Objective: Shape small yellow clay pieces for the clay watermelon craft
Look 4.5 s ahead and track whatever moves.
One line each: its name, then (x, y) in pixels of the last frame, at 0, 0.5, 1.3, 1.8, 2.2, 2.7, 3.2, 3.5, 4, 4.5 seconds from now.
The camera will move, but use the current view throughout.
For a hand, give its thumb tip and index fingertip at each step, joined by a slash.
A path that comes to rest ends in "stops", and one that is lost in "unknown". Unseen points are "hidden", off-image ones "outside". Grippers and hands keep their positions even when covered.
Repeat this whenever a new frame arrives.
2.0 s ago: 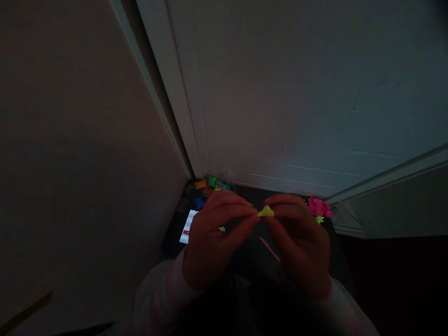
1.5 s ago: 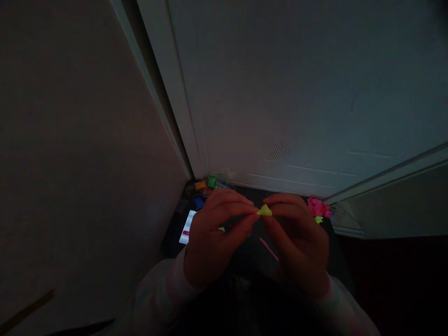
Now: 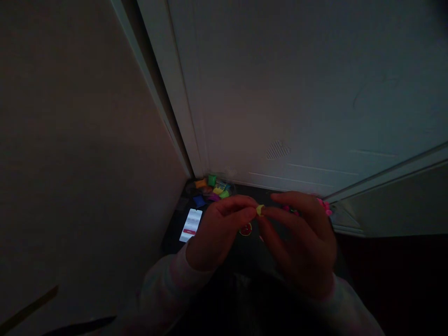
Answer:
yellow clay flower with thin stem: (260, 210) (255, 207) (257, 207) (251, 204) (253, 205) (257, 208) (264, 208) (268, 212) (271, 213) (272, 211)
left hand: (256, 211)/(256, 208) (254, 208)/(255, 207) (255, 208)/(254, 206) (250, 205)/(248, 202) (249, 204)/(251, 203) (256, 208)/(254, 204) (258, 213)/(259, 207) (260, 216)/(265, 213) stops
right hand: (263, 221)/(261, 214) (260, 218)/(257, 212) (274, 207)/(267, 200) (264, 208)/(257, 200) (259, 209)/(252, 204) (259, 208)/(256, 207) (265, 209)/(263, 209) (268, 212)/(268, 211) (270, 213)/(270, 210) (272, 211)/(271, 209)

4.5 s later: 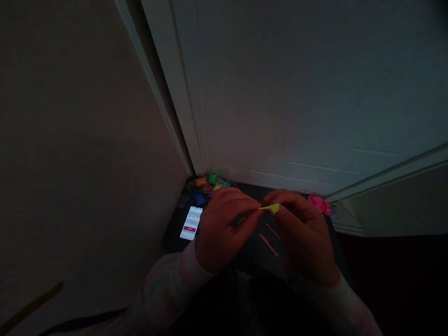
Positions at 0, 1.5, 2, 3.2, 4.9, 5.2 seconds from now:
yellow clay flower with thin stem: (272, 208) (270, 206) (261, 207) (244, 232) stops
left hand: (259, 213)/(263, 209) (256, 211)/(265, 204) (235, 202)/(236, 191) (253, 216)/(252, 214) unknown
right hand: (272, 208)/(272, 206) (268, 206)/(268, 205) (261, 209)/(258, 209) (254, 218)/(252, 215) (265, 224)/(262, 228) (270, 222)/(265, 224)

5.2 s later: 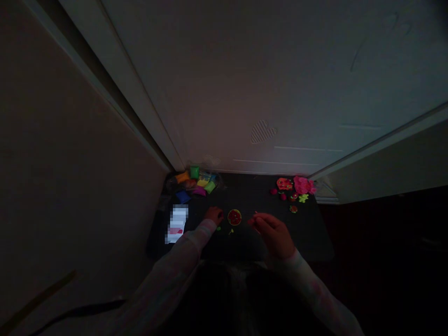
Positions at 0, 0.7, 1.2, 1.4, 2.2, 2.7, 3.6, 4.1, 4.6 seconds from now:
tiny red clay bit: (253, 220) hidden hidden hidden hidden hidden hidden (232, 220) (237, 221)
right hand: (257, 219)/(252, 220) (293, 248)/(294, 243) (257, 240)/(255, 237) (246, 238)/(235, 227) (244, 275)/(232, 229) (243, 277)/(231, 229) (243, 275)/(232, 230) (259, 261)/(239, 222) (244, 224)/(235, 198)

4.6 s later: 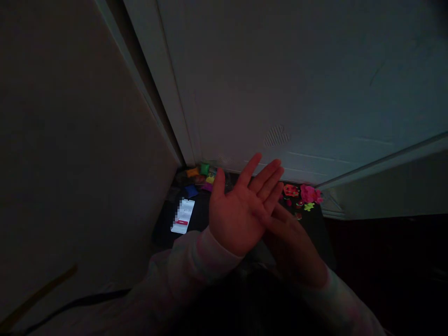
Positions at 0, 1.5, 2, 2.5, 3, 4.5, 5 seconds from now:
yellow clay flower with thin stem: (237, 228) (237, 228) (237, 228) (237, 228) (274, 203) (245, 185) (233, 164)
tiny red clay bit: (253, 210) (253, 212) (275, 229) (281, 231) (277, 212) (244, 190) (227, 169)
left hand: (221, 168)/(260, 154) (215, 171)/(256, 155) (238, 226)/(235, 222) (239, 229)/(237, 224) (263, 213)/(264, 210) (247, 196)/(241, 192) (230, 174)/(224, 171)
right hand: (260, 213)/(252, 190) (256, 214)/(253, 213) (274, 231)/(274, 234) (279, 235)/(279, 238) (278, 218)/(276, 218) (280, 223)/(272, 215) (220, 242)/(220, 247)

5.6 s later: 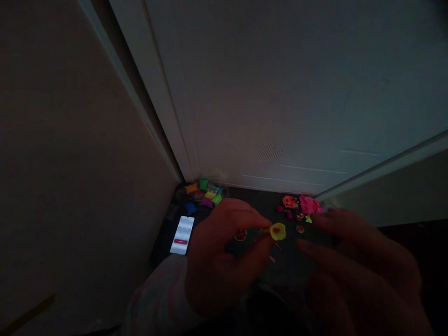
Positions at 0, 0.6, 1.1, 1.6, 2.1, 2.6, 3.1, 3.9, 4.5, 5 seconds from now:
yellow clay flower with thin stem: (278, 231) (276, 227) (274, 227) (276, 227) (278, 228) (279, 230) (276, 232) (271, 227) (284, 241) (288, 242)
left hand: (266, 237)/(274, 231) (266, 232)/(277, 229) (267, 232)/(278, 230) (268, 232)/(276, 228) (268, 234)/(279, 230) (269, 234)/(279, 230) (269, 236)/(272, 229) (266, 235)/(267, 226) (241, 228)/(238, 222) (244, 246)/(242, 220)
right hand: (309, 262)/(289, 254) (298, 254)/(282, 237) (294, 251)/(280, 235) (297, 255)/(281, 236) (302, 254)/(288, 238) (305, 253)/(290, 240) (301, 261)/(290, 245) (265, 235)/(265, 221) (280, 247)/(280, 242) (285, 246)/(284, 243)

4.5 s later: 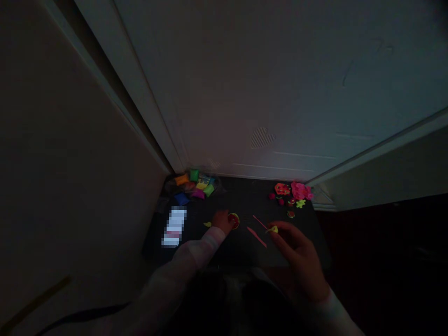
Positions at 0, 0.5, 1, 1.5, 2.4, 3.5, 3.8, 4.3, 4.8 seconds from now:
yellow clay flower with thin stem: (274, 229) (278, 229) (251, 214) (240, 236) (233, 235) stops
yellow clay lump: (208, 224) (208, 224) (208, 224) (208, 224) (227, 231) (211, 231) (201, 213) (210, 221) (208, 221)
tiny red clay bit: hidden hidden (251, 214) (241, 237) hidden hidden hidden hidden hidden
left hand: (234, 217)/(230, 212) (237, 234)/(234, 209) (236, 229)/(233, 207) (216, 228)/(213, 218) (228, 235)/(227, 230) (219, 233)/(224, 231) (206, 213)/(207, 212) (213, 219)/(212, 215) (211, 216)/(210, 211)
right hand: (270, 234)/(270, 229) (275, 233)/(274, 230) (249, 214)/(249, 213) (240, 239)/(239, 236) (244, 238)/(240, 232) (220, 235)/(222, 236) (243, 216)/(244, 220) (265, 225)/(266, 238) (255, 215)/(248, 210)

